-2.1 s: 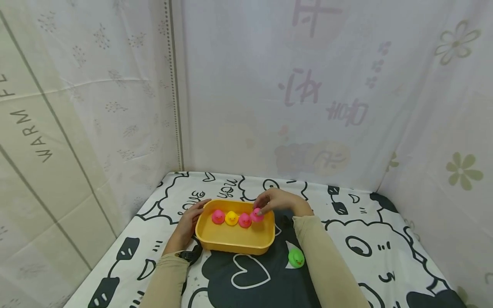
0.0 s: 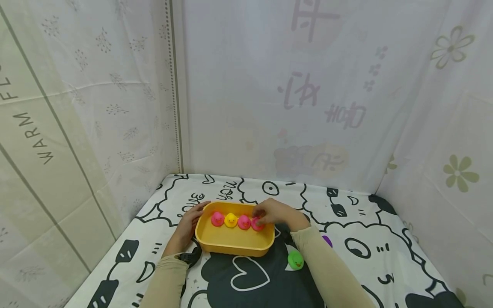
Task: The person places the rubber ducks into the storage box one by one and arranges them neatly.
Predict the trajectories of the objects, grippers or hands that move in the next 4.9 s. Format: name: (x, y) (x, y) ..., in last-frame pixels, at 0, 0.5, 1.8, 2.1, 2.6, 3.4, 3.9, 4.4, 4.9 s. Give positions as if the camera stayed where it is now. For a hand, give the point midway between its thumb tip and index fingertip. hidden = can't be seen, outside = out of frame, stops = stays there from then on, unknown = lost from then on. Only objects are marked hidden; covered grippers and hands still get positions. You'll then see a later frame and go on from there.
right hand: (248, 223) (249, 222) (293, 227) (304, 234) (303, 238) (302, 234) (303, 236) (302, 234) (301, 231)

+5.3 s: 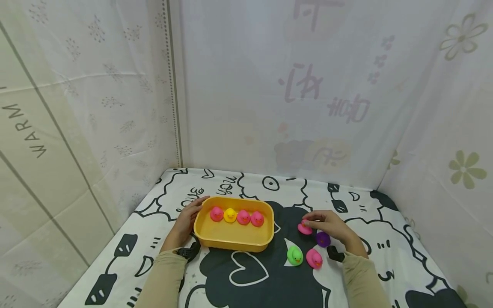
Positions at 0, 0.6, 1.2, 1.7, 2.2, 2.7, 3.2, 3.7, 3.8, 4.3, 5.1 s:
pink rubber duck: (305, 228) (292, 219) (251, 217) (219, 223) (213, 227) (211, 231) stops
right hand: (299, 223) (287, 214) (240, 214) (206, 222) (200, 226) (199, 229) (198, 231) (198, 229) (199, 229) (202, 230) (217, 227)

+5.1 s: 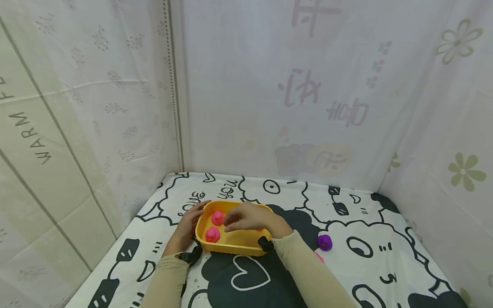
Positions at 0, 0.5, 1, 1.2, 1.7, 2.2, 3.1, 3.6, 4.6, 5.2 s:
purple rubber duck: (324, 242) (324, 242) (324, 242) (324, 242) (324, 242) (324, 240) (318, 233) (317, 232) (317, 230) (305, 225)
right hand: (218, 230) (231, 233) (258, 228) (286, 224) (313, 233) (320, 236) (312, 229) (313, 229) (311, 227) (299, 220)

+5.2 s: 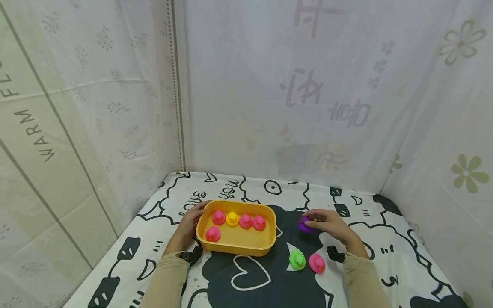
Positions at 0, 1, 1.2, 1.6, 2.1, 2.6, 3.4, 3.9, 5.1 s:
purple rubber duck: (306, 225) (262, 218) (253, 220) (234, 228) (228, 234) stops
right hand: (300, 221) (254, 216) (243, 218) (224, 228) (219, 234) (218, 236) (234, 228) (251, 226) (290, 247)

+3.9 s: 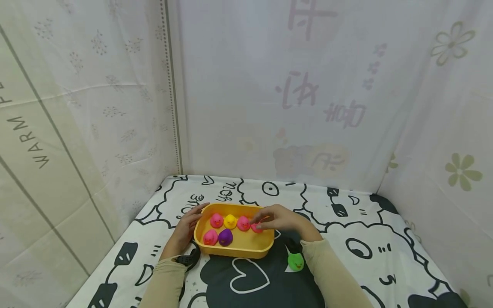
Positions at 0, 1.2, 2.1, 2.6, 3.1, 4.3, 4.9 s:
green rubber duck: (296, 262) (296, 262) (295, 259) (294, 239) (295, 240) (294, 236) (292, 224)
right hand: (248, 228) (288, 248) (287, 258) (286, 238) (288, 241) (288, 235) (287, 222)

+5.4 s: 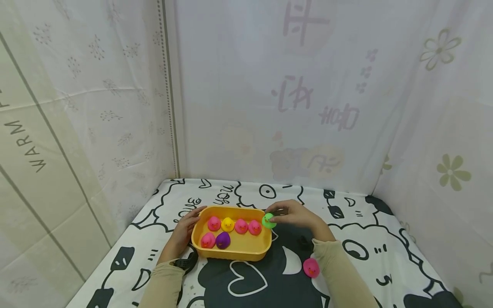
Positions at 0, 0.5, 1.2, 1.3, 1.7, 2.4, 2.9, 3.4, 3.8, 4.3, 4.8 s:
green rubber duck: (269, 221) (249, 232) (241, 241) stops
right hand: (262, 219) (240, 231) (233, 241) (233, 241) (233, 240) (243, 233) (271, 233) (299, 250) (304, 257) (302, 264) (301, 266)

